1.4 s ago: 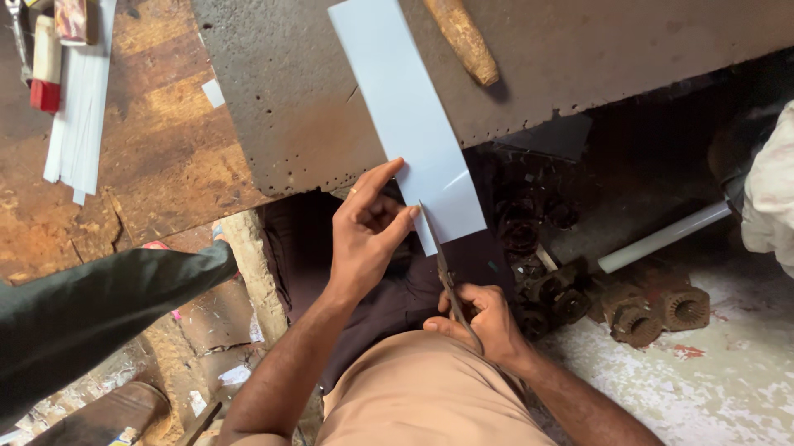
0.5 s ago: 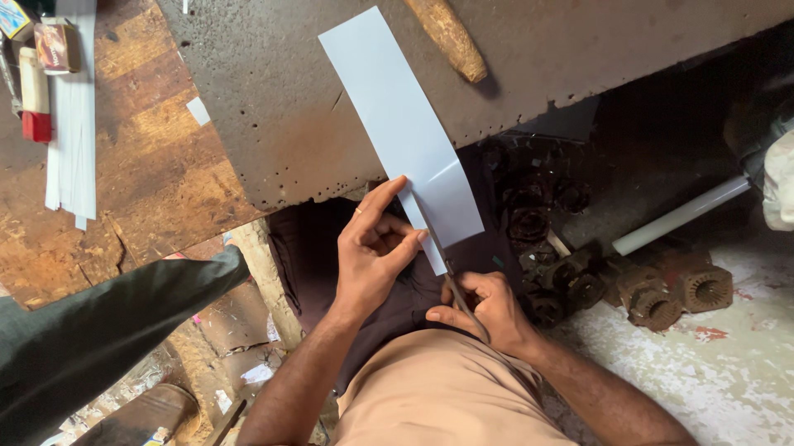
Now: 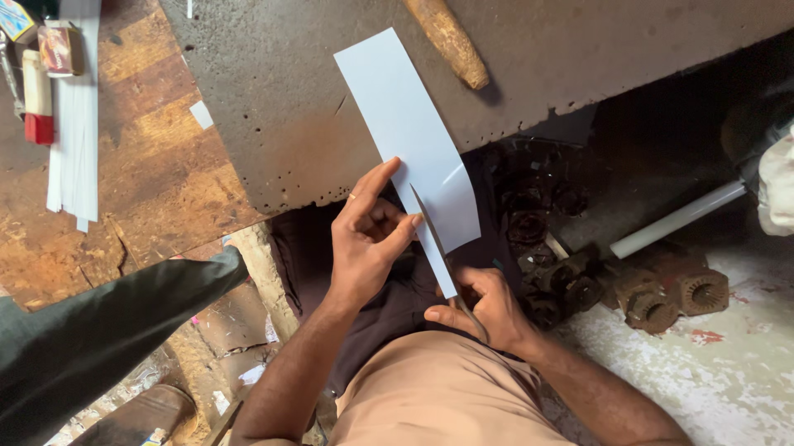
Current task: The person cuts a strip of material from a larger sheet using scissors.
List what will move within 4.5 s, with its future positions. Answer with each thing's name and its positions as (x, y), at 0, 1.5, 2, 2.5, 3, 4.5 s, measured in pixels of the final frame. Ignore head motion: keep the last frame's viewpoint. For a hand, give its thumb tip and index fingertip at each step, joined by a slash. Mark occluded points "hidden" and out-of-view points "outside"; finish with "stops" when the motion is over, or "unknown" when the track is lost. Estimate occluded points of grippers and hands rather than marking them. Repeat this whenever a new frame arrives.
large metal scissors: (449, 273) (441, 234) (442, 231) (439, 232) (442, 225) (424, 160)
pale blue plastic sheet: (409, 142) (417, 118) (421, 114) (419, 119) (428, 125) (421, 104)
narrow white plastic strip: hidden (431, 239) (431, 232) (422, 236) (428, 242) (408, 222)
left hand: (418, 221)/(395, 164) (416, 207)/(392, 131) (422, 220)/(396, 136) (401, 185)/(372, 100) (412, 198)/(388, 112) (388, 169)/(349, 63)
right hand: (430, 315)/(449, 302) (426, 295)/(454, 287) (422, 291)/(443, 278) (415, 297)/(442, 289) (416, 290)/(439, 282) (404, 235)/(426, 222)

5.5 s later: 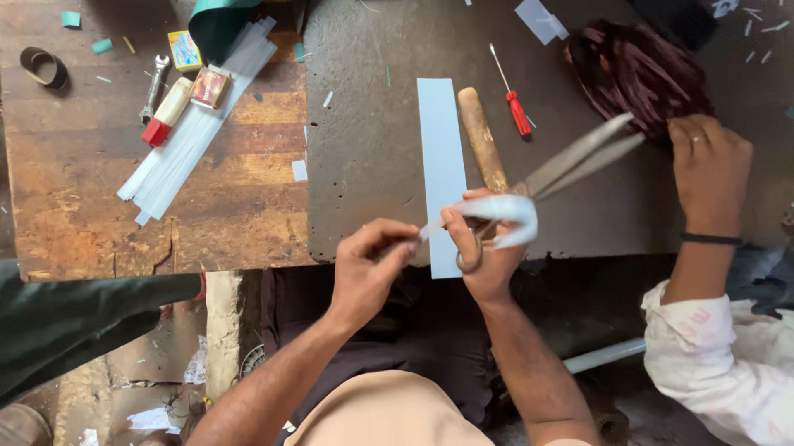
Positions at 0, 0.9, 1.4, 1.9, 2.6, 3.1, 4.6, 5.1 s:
large metal scissors: (527, 191) (436, 316) (430, 315) (432, 312) (434, 299) (433, 303) (435, 288) (436, 288)
narrow white plastic strip: (502, 208) (415, 162) (416, 168) (416, 169) (427, 184) (430, 193) (432, 236) (434, 240)
left hand: (413, 246)/(415, 234) (424, 253)/(424, 218) (424, 258)/(424, 214) (425, 261)/(425, 215) (430, 279)/(426, 218) (427, 249)/(429, 192) (436, 265)/(435, 197) (432, 282)/(428, 202)
right hand: (450, 212)/(470, 197) (409, 365)/(419, 352) (403, 358)/(419, 350) (405, 354)/(422, 350) (405, 341)/(423, 335) (404, 341)/(424, 338) (407, 337)/(422, 324) (409, 333)/(420, 312)

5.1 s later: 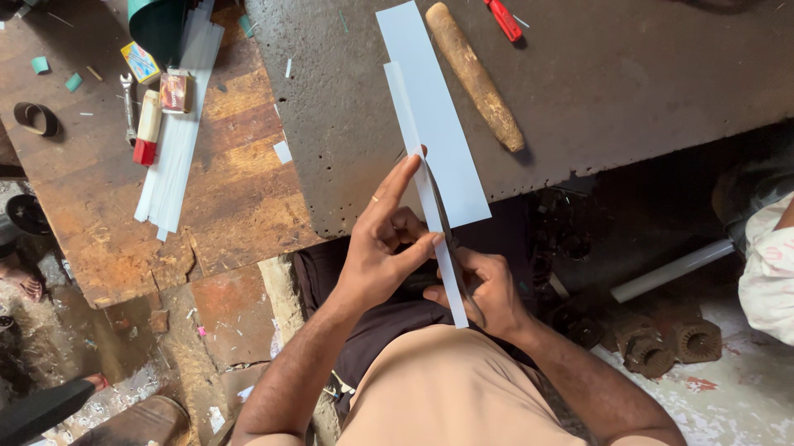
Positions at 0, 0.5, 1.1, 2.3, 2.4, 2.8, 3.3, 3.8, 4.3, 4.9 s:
large metal scissors: (449, 242) (447, 245) (452, 243) (480, 225) (479, 225) (479, 225) (481, 228) (536, 240) (529, 246) (489, 313)
pale blue plastic sheet: (435, 115) (435, 115) (435, 115) (435, 115) (435, 115) (435, 115) (435, 115) (433, 123) (426, 149) (438, 157)
narrow white plastic strip: (427, 196) (425, 206) (437, 226) (202, 132) (198, 171) (208, 135) (197, 108) hidden hidden hidden
left hand: (435, 240)/(410, 157) (424, 210)/(402, 140) (437, 236)/(417, 155) (252, 161)/(234, 140) (256, 162)/(238, 144) (254, 155)/(225, 130) (249, 138)/(217, 119) (455, 227)/(446, 202) (433, 249)/(430, 233) (450, 252)/(444, 221)
right hand: (429, 293)/(437, 269) (426, 298)/(445, 289) (428, 296)/(451, 285) (449, 269)/(460, 263) (449, 269)/(459, 264) (450, 270)/(460, 264) (452, 273)/(461, 266) (486, 270)/(495, 263) (485, 276)/(492, 273) (475, 365)/(482, 347)

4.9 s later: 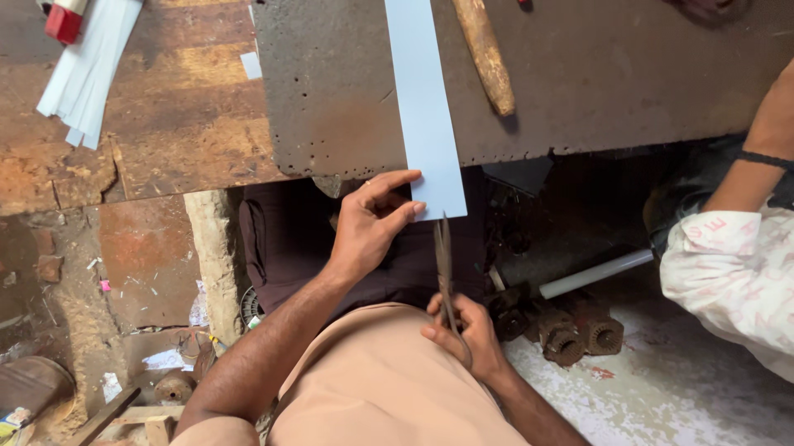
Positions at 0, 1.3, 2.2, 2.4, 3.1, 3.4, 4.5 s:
large metal scissors: (445, 280) (430, 266) (430, 258) (429, 256) (432, 248) (431, 248) (433, 223)
pale blue plastic sheet: (423, 102) (426, 105) (431, 110) (430, 106) (430, 106) (431, 95) (444, 95)
left hand: (420, 208)/(418, 174) (420, 208)/(418, 172) (423, 219)/(418, 167) (423, 222)/(417, 167) (420, 193)/(417, 136) (421, 194)/(418, 136) (425, 174)/(425, 107)
right hand: (426, 330)/(433, 314) (406, 305)/(421, 303) (408, 296)/(423, 297) (408, 294)/(424, 297) (407, 286)/(423, 281) (407, 286)/(423, 283) (407, 264)/(424, 262)

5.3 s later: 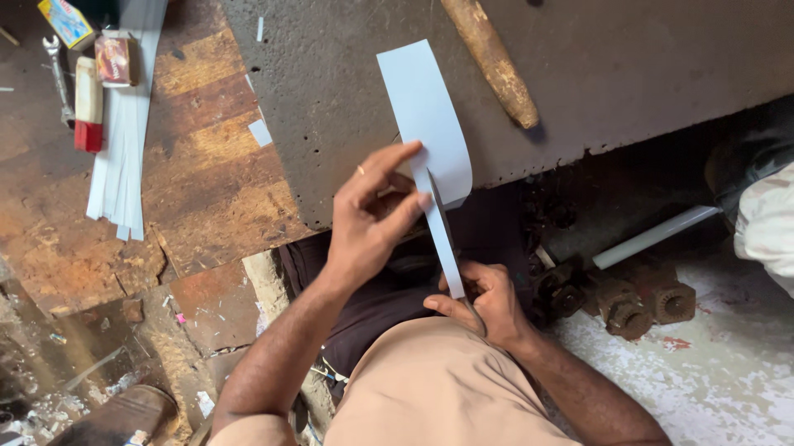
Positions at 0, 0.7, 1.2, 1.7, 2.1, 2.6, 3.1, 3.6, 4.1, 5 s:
large metal scissors: (452, 245) (450, 232) (444, 221) (445, 220) (444, 217) (435, 194) (408, 144) (426, 121) (428, 125) (432, 115)
pale blue plastic sheet: (432, 130) (435, 135) (430, 136) (436, 145) (439, 148) (437, 146) (413, 114) stops
narrow white plastic strip: (443, 245) (444, 239) (443, 231) (441, 234) (443, 241) (445, 244) (411, 204) (193, 131) (219, 124) hidden
left hand: (429, 204)/(418, 142) (430, 196)/(412, 118) (430, 207)/(406, 121) (421, 181)/(400, 99) (426, 188)/(402, 105) (423, 197)/(390, 97) (395, 146)/(312, 15) (137, 131)/(22, 141) (256, 161)/(202, 132) (413, 239)/(408, 234)
right hand: (429, 302)/(447, 294) (429, 286)/(449, 282) (425, 278)/(444, 271) (423, 275)/(438, 255) (424, 274)/(444, 262) (415, 255)/(434, 239) (395, 207)/(395, 178) (399, 177)/(409, 176) (399, 179)/(407, 173) (404, 174)/(411, 170)

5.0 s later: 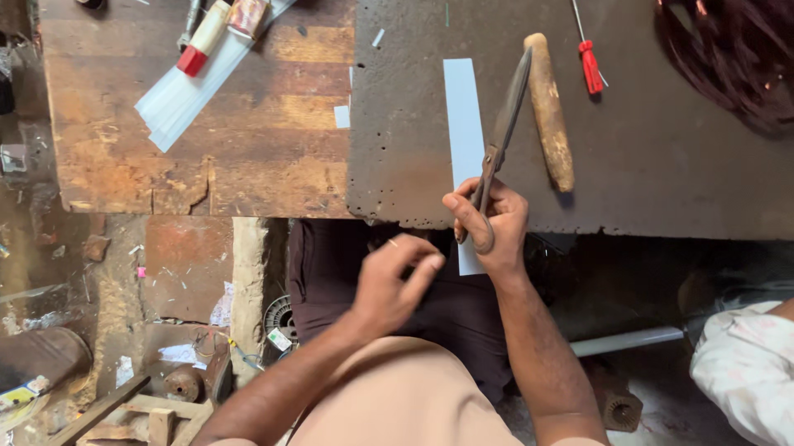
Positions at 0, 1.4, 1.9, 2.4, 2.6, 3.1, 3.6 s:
large metal scissors: (493, 159) (461, 300) stops
left hand: (438, 258)/(434, 252) (464, 245)/(469, 197) (463, 242)/(468, 194) (461, 249)/(464, 200) (459, 249)/(462, 199) (462, 258)/(465, 206) (465, 245)/(470, 188)
right hand: (451, 198)/(456, 198) (432, 343)/(446, 335) (434, 338)/(448, 337) (433, 334)/(447, 331) stops

